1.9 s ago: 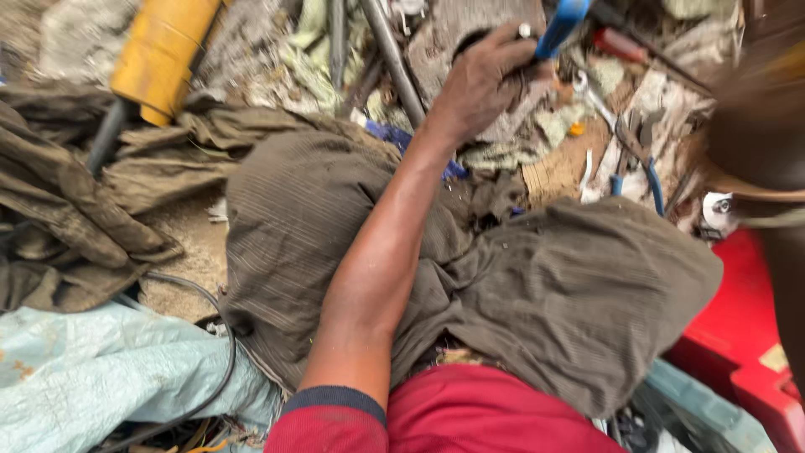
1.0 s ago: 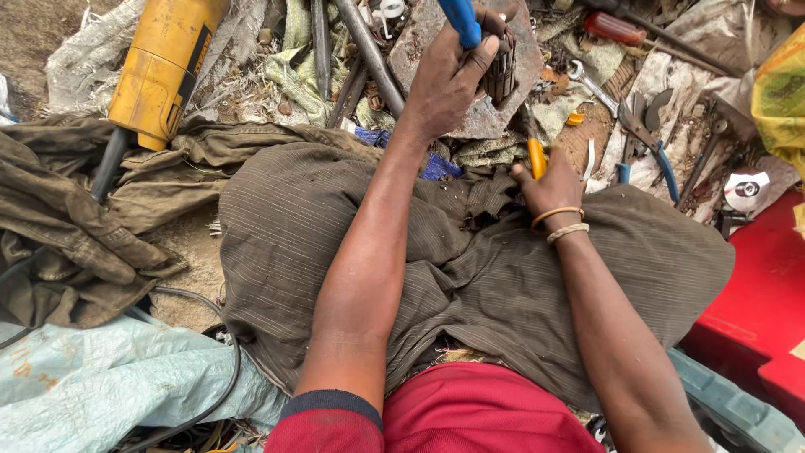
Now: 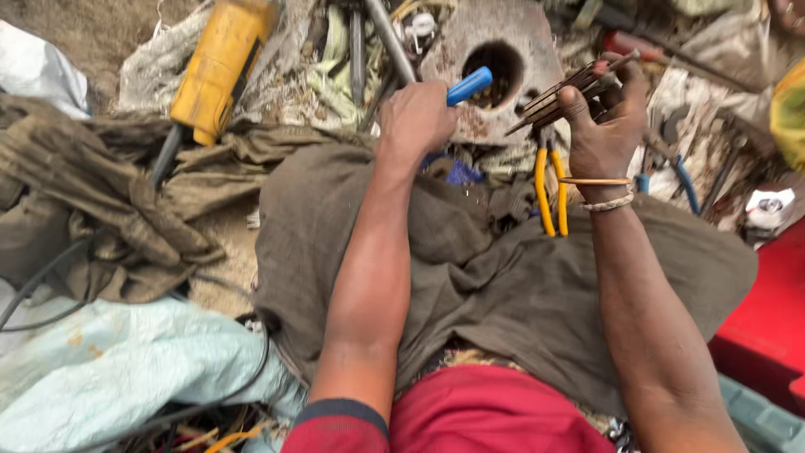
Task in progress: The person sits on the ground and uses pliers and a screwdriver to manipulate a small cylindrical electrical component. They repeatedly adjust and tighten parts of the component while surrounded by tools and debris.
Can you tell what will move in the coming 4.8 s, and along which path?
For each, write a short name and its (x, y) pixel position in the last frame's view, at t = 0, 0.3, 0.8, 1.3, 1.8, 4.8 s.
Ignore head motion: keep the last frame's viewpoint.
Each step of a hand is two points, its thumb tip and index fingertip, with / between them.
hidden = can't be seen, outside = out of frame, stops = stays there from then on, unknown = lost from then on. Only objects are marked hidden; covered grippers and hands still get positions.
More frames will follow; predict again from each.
blue-handled screwdriver: (463, 89) (427, 169) stops
yellow-handled pliers: (550, 180) (550, 180) (541, 152) (535, 175) (518, 152) hidden
cylindrical metal motor armature: (572, 94) (520, 135) (454, 100) (468, 92) (483, 104) hidden
left hand: (457, 107)/(441, 98) (510, 169)/(502, 109) (462, 94)/(447, 64) (463, 89)/(439, 77) (480, 106)/(441, 94) (259, 30)/(251, 31)
right hand: (553, 93)/(598, 59) (531, 141)/(542, 111) (530, 174)/(545, 161) (519, 175)/(520, 160) (498, 170)/(524, 129) (750, 113)/(792, 86)

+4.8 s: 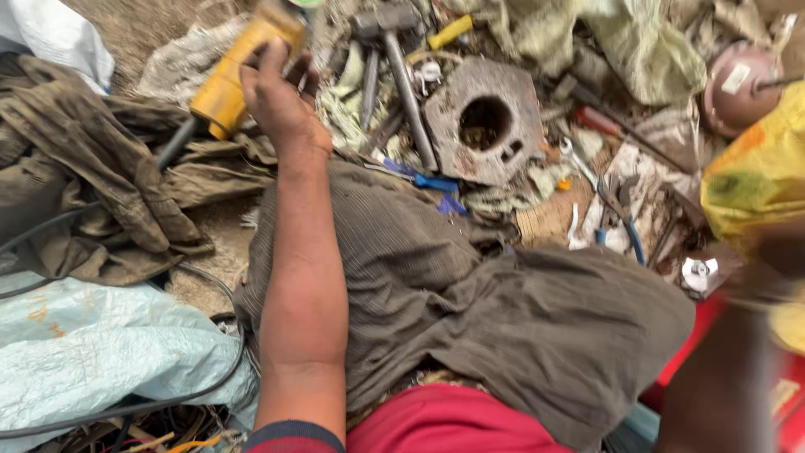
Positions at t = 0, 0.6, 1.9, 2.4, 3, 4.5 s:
blue-handled screwdriver: (428, 181) (428, 181) (428, 181) (428, 181) (428, 181) (562, 109)
yellow-handled pliers: hidden (573, 203) (517, 244) (496, 250) (501, 246) (501, 246)
cylindrical metal motor armature: hidden (536, 155) (497, 140) (476, 153) (482, 144) (495, 118)
left hand: (281, 47)/(271, 47) (486, 170)/(489, 150) (479, 181)/(466, 167) (459, 178)/(445, 158) (495, 156)/(477, 129) (499, 129)/(507, 94)
right hand: (686, 181)/(717, 164) (538, 242)/(563, 198) (505, 236)/(507, 222) (487, 229)/(505, 217) (502, 202)/(517, 188) (566, 111)/(580, 65)

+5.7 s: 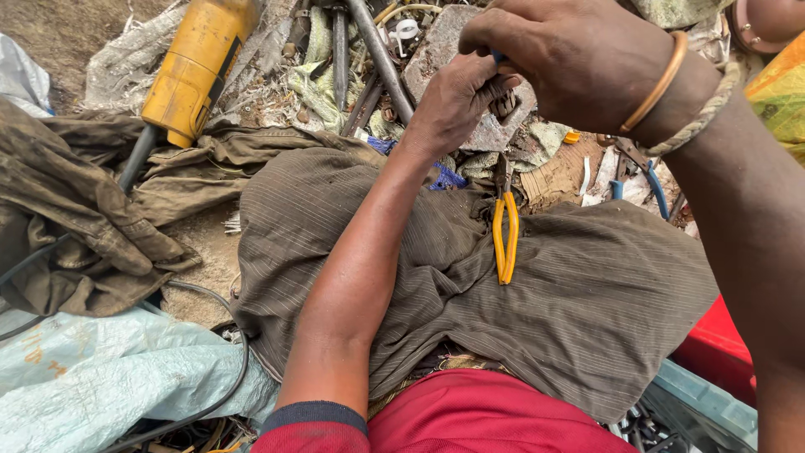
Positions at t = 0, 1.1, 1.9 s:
blue-handled screwdriver: (498, 57) (522, 42) (529, 42)
yellow-handled pliers: (504, 220) (542, 233) hidden
right hand: (516, 70)/(476, 41) (536, 230)/(533, 200) (690, 49)/(689, 22)

